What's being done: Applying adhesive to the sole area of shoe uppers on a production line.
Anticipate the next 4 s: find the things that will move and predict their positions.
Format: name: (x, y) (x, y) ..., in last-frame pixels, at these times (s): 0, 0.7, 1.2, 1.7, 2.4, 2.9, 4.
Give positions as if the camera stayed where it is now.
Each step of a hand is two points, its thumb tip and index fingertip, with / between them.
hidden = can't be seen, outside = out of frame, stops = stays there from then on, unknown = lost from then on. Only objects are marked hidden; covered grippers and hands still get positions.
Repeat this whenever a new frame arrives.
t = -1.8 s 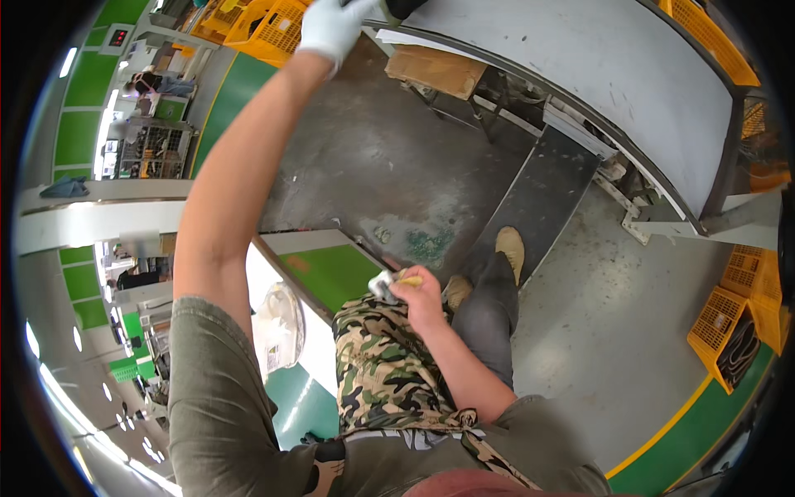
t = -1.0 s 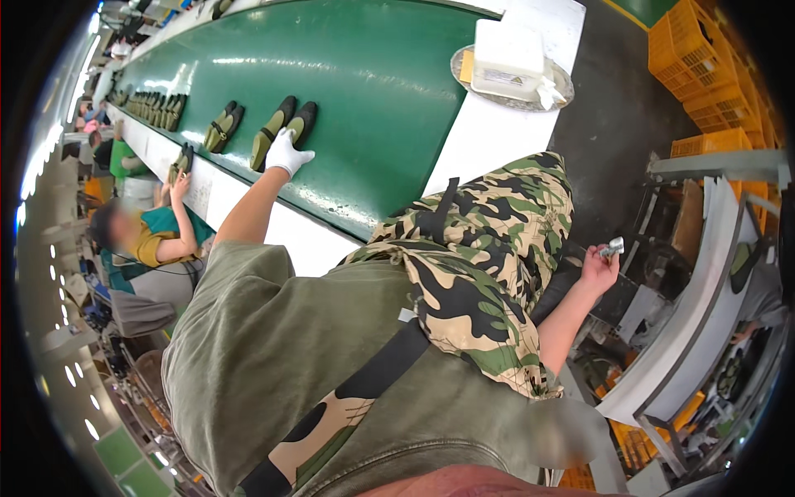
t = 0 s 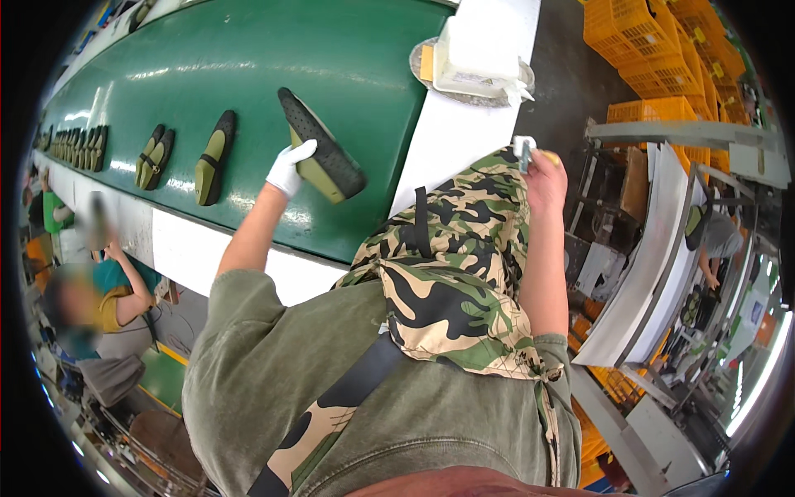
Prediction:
yellow-handled glue brush: (532, 153) (530, 130) (528, 133) (547, 141) (595, 114) (597, 131) (572, 240)
black shoe upper on green last: (320, 147) (429, 131) (439, 148) (468, 152) (503, 157) (497, 178) (524, 167)
left hand: (311, 143)/(319, 138) (464, 176)/(480, 115) (468, 155)/(488, 118) (483, 171)/(503, 123) (491, 210)/(514, 153) (491, 196)/(518, 156) (532, 142)/(545, 133)
right hand: (534, 152)/(539, 152) (527, 125)/(536, 129) (524, 132)/(531, 126) (540, 137)/(553, 139) (585, 107)/(602, 116) (587, 131)/(606, 141) (565, 244)/(578, 245)

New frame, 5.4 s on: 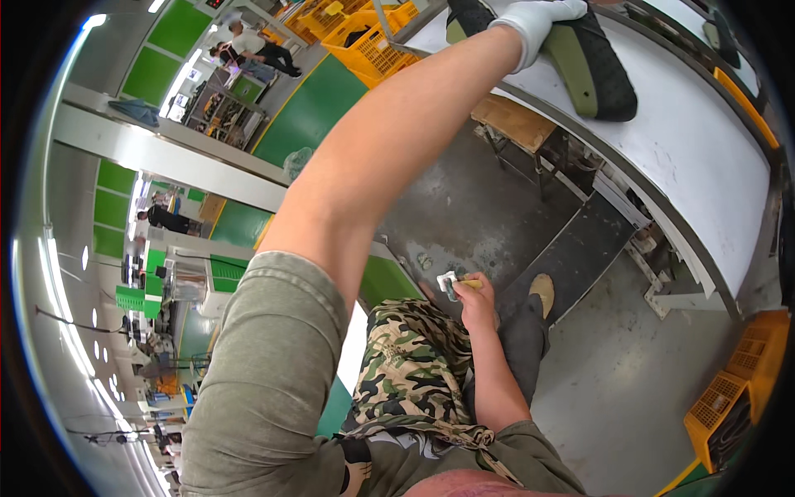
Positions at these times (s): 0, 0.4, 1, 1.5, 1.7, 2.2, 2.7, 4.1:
yellow-handled glue brush: (457, 283) (452, 283) (426, 266) (337, 265) (337, 270) (334, 276) (352, 255) (239, 374)
black shoe upper on green last: (586, 62) (556, 84) hidden hidden hidden hidden hidden hidden
black shoe upper on green last: (268, 451) (268, 451) (268, 451) (280, 433) (284, 422) (281, 421) (215, 397) (225, 426)
left hand: outside/(580, 13) (555, 55)/(547, 31) (312, 439)/(296, 436) (331, 444)/(321, 445) (341, 440)/(328, 433) (336, 431)/(332, 428) (281, 390)/(281, 379) (247, 392)/(243, 366)
right hand: (457, 284)/(466, 281) (454, 286)/(464, 282) (430, 263)/(431, 259) (340, 262)/(339, 258) (339, 268)/(337, 267) (337, 270)/(337, 269) (349, 256)/(353, 251) (237, 376)/(239, 368)

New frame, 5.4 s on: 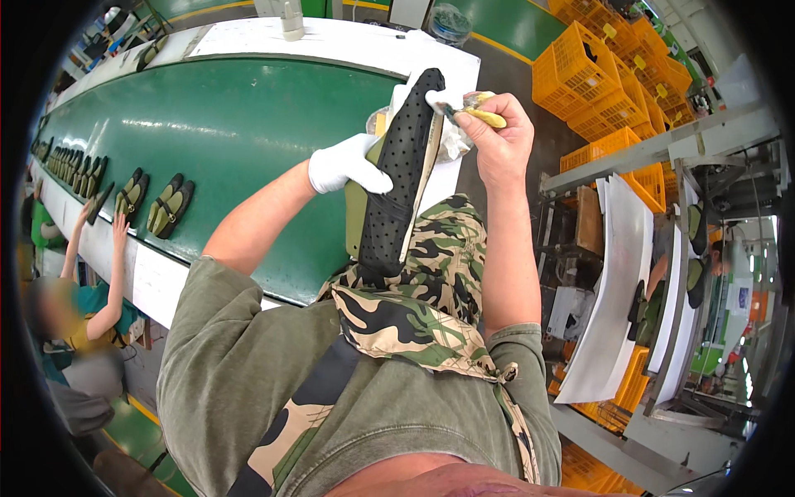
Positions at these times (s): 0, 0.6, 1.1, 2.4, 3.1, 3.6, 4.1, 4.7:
yellow-handled glue brush: (465, 112) (494, 152) (503, 234) (531, 260) (525, 253) (527, 262) (551, 255) (541, 201)
black shoe upper on green last: (397, 174) (422, 184) (467, 193) (714, 307) (713, 294) hidden hidden hidden
black shoe upper on green last: (175, 209) (175, 209) (175, 209) (175, 209) (175, 209) (175, 209) (175, 209) (212, 222)
left hand: (388, 190)/(413, 162) (412, 170)/(433, 164) (475, 171)/(485, 165) (765, 309)/(755, 305) (722, 327)/(726, 320) (289, 128)/(279, 104) (197, 223)/(176, 205) (214, 243)/(203, 230)
right hand: (462, 112)/(482, 113) (485, 158)/(497, 159) (495, 241)/(508, 241) (529, 258)/(531, 263) (523, 254)/(525, 257) (532, 268)/(530, 264) (559, 256)/(556, 255) (552, 203)/(549, 201)

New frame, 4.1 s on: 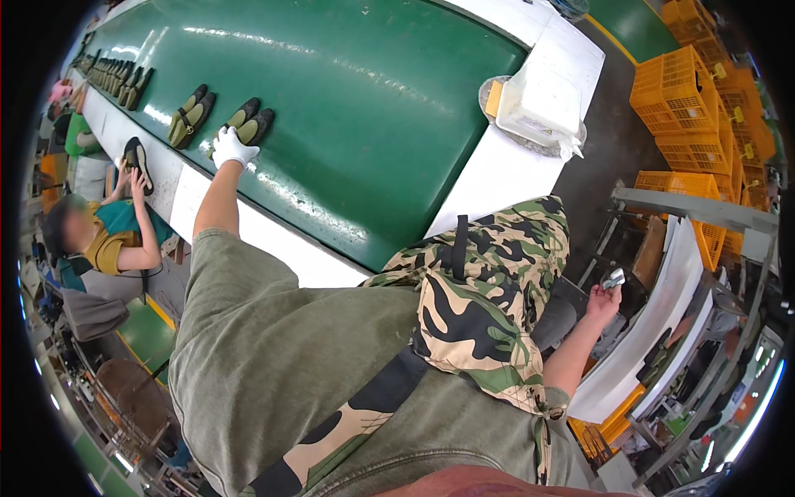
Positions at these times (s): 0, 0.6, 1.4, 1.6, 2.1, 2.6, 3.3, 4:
yellow-handled glue brush: (612, 281) (629, 234) (562, 170) (577, 177) (593, 201) (612, 218) (620, 189) (608, 213)
black shoe upper on green last: (253, 130) (274, 154) (472, 123) (542, 175) (556, 209) (569, 203) (562, 220) (577, 216)
left hand: (254, 149)/(232, 126) (272, 174)/(260, 157) (459, 149)/(462, 102) (517, 196)/(552, 149) (540, 193)/(561, 162) (546, 212)/(569, 172) (550, 205)/(560, 192) (571, 163)/(577, 182)
right hand: (619, 286)/(616, 283) (638, 242)/(636, 238) (561, 169)/(569, 168) (574, 174)/(584, 173) (593, 198)/(600, 201) (612, 217)/(618, 215) (617, 189)/(624, 198) (608, 212)/(615, 223)

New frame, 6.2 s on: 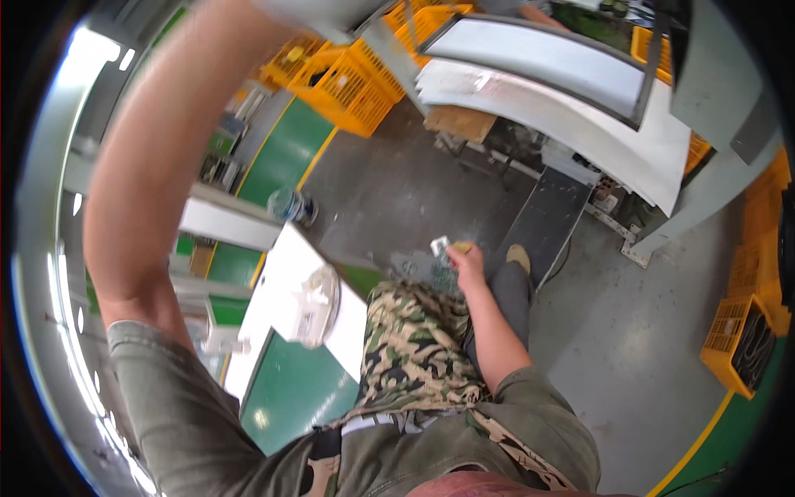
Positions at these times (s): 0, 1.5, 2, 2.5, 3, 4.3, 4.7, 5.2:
yellow-handled glue brush: (450, 248) (350, 264) (294, 324) (280, 335) (288, 323) (288, 341) (276, 314) (301, 336)
black shoe upper on green last: hidden (325, 448) (249, 388) (253, 376) (255, 366) (258, 368) (264, 360) (281, 345)
right hand: (448, 247)/(454, 247) (348, 259)/(351, 257) (293, 325)/(294, 318) (277, 336)/(280, 328) (285, 324)/(288, 317) (289, 342)/(289, 333) (281, 325)/(285, 314) (305, 343)/(308, 333)

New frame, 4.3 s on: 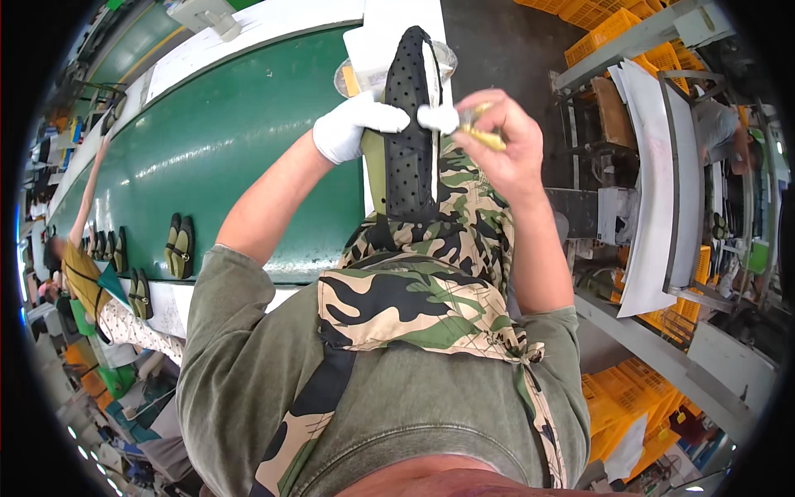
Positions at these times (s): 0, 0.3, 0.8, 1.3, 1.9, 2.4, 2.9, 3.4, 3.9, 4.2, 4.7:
yellow-handled glue brush: (462, 127) (474, 80) (486, 142) (503, 158) (561, 147) (564, 165) (540, 171) (547, 158) (542, 156) (542, 162) (549, 171)
black shoe upper on green last: (407, 127) (415, 124) (421, 115) (423, 107) (437, 66) (478, 41) (630, 106) (689, 132) (667, 108) (674, 106) (674, 106)
left hand: (404, 123)/(432, 107) (409, 111)/(439, 99) (413, 94)/(429, 81) (417, 88)/(432, 79) (419, 43)/(438, 54) (457, 26)/(485, 28) (645, 102)/(632, 100) (705, 138)/(697, 132) (675, 99)/(684, 92) (674, 137)/(676, 129) (395, 141)/(389, 136)
right hand: (458, 128)/(485, 126) (465, 95)/(487, 94) (481, 154)/(505, 152) (498, 167)/(519, 161) (555, 150)/(566, 153) (561, 166)/(569, 170) (540, 169)/(541, 174) (547, 158)/(548, 162) (541, 156)/(544, 159) (543, 161)/(545, 165) (554, 172)/(552, 174)

